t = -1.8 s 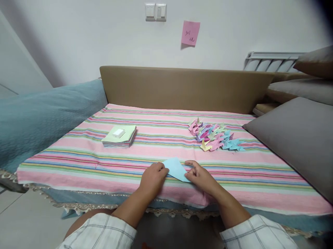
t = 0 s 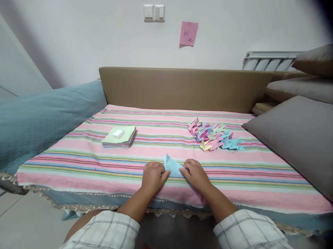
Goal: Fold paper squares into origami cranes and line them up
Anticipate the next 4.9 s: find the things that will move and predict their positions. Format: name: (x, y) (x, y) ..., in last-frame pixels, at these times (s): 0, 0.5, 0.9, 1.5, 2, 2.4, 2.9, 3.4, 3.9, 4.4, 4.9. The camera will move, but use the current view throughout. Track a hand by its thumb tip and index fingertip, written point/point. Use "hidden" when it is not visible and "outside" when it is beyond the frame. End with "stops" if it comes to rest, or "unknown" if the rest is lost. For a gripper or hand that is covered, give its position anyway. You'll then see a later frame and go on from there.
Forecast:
left hand: (169, 171)/(165, 175) (168, 172)/(170, 167) (167, 171)/(168, 164) (168, 172)/(169, 164) (168, 172)/(168, 164) (167, 172)/(168, 164) (167, 171)/(169, 162) (169, 173)/(169, 162) (169, 173)/(169, 162) (169, 173)/(169, 162) (169, 174)/(164, 159)
right hand: (181, 168)/(184, 172) (180, 168)/(184, 171) (181, 169)/(185, 172) (182, 169)/(186, 172) (183, 168)/(186, 173) (183, 168)/(186, 173) (185, 170)/(185, 169) (181, 177)/(173, 172) (191, 175)/(183, 173) (192, 171)/(185, 169) (185, 173)/(183, 171)

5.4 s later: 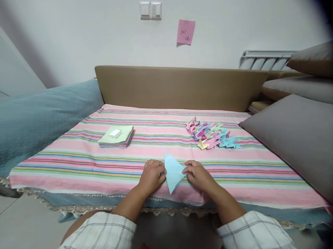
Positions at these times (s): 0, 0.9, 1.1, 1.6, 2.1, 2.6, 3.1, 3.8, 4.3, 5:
light blue paper square: (173, 172) (174, 171) (174, 173) (174, 173) (175, 170) (173, 165) (172, 168) (169, 170) (171, 169) (170, 163)
left hand: (164, 174)/(166, 174) (163, 175)/(168, 172) (161, 174)/(168, 172) (180, 194)/(168, 174) (175, 187)/(170, 179) (169, 179)/(172, 180) (166, 173)/(175, 170) (154, 172)/(157, 173) (154, 177)/(159, 173) (156, 167)/(151, 168)
right hand: (189, 173)/(182, 173) (190, 174)/(182, 170) (187, 171)/(182, 170) (186, 166)/(181, 167) (185, 166)/(180, 167) (186, 164)/(180, 164) (184, 173)/(177, 164) (185, 171)/(177, 170) (188, 173)/(181, 171) (184, 166)/(188, 171)

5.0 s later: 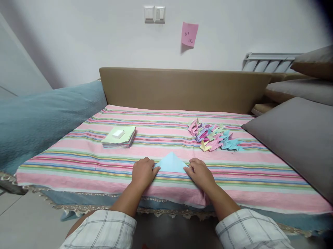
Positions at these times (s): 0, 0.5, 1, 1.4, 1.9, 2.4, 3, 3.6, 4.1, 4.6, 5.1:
left hand: (158, 168)/(153, 168) (178, 195)/(177, 172) (173, 196)/(175, 172) (171, 198)/(175, 172) (152, 172)/(153, 165) (153, 174)/(155, 167) (156, 168)/(155, 173) (156, 169)/(155, 174) (156, 170)/(153, 174) (156, 170)/(156, 168) (152, 174)/(157, 173)
right hand: (186, 167)/(190, 172) (186, 167)/(191, 172) (177, 179)/(172, 174) (188, 176)/(184, 173) (187, 177)/(183, 174) (179, 171)/(179, 170) (176, 180)/(170, 174) (175, 180)/(170, 173) (175, 180)/(171, 174) (170, 176)/(169, 175) (169, 177)/(166, 170)

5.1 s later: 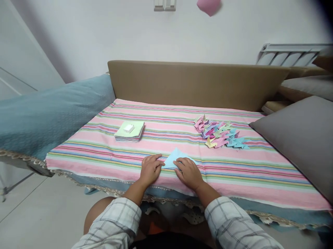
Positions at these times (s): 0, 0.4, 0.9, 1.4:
left hand: (160, 165)/(165, 165) (158, 170)/(165, 169) (174, 172)/(177, 167) (174, 172)/(178, 163)
right hand: (176, 169)/(173, 163) (176, 169)/(173, 163) (178, 167)/(176, 161) (189, 161)/(188, 157)

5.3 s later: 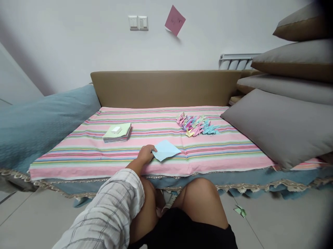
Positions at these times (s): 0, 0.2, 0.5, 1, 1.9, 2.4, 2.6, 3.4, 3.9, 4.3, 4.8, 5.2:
left hand: (154, 153)/(157, 152) (153, 154)/(157, 152) (153, 155)/(157, 154) (153, 156)/(157, 153) (167, 162)/(167, 152) (156, 157)/(154, 150) (156, 151)/(154, 142) (156, 157)/(159, 153) (151, 155)/(153, 153) (152, 153)/(151, 154) (152, 152)/(149, 156) (151, 152)/(153, 149)

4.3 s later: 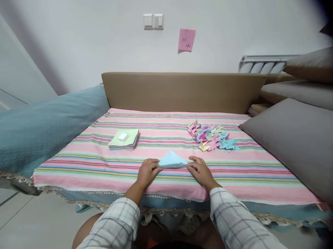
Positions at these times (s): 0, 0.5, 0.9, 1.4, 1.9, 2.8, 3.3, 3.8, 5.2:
light blue paper square: (172, 160) (173, 162) (174, 163) (173, 161) (174, 163) (174, 165) (178, 159) (170, 167) (171, 160)
left hand: (161, 168)/(160, 168) (161, 167)/(158, 171) (161, 167)/(162, 163) (184, 186)/(184, 176) (165, 178)/(166, 171) (161, 171)/(158, 173) (162, 156)/(155, 160) (163, 159)/(157, 162) (164, 164)/(162, 162)
right hand: (189, 167)/(187, 166) (188, 165)/(191, 168) (188, 166)/(191, 168) (188, 166)/(191, 168) (188, 166)/(192, 169) (194, 169)/(192, 167) (198, 159)/(198, 159) (177, 171)/(174, 167) (176, 168)/(171, 163)

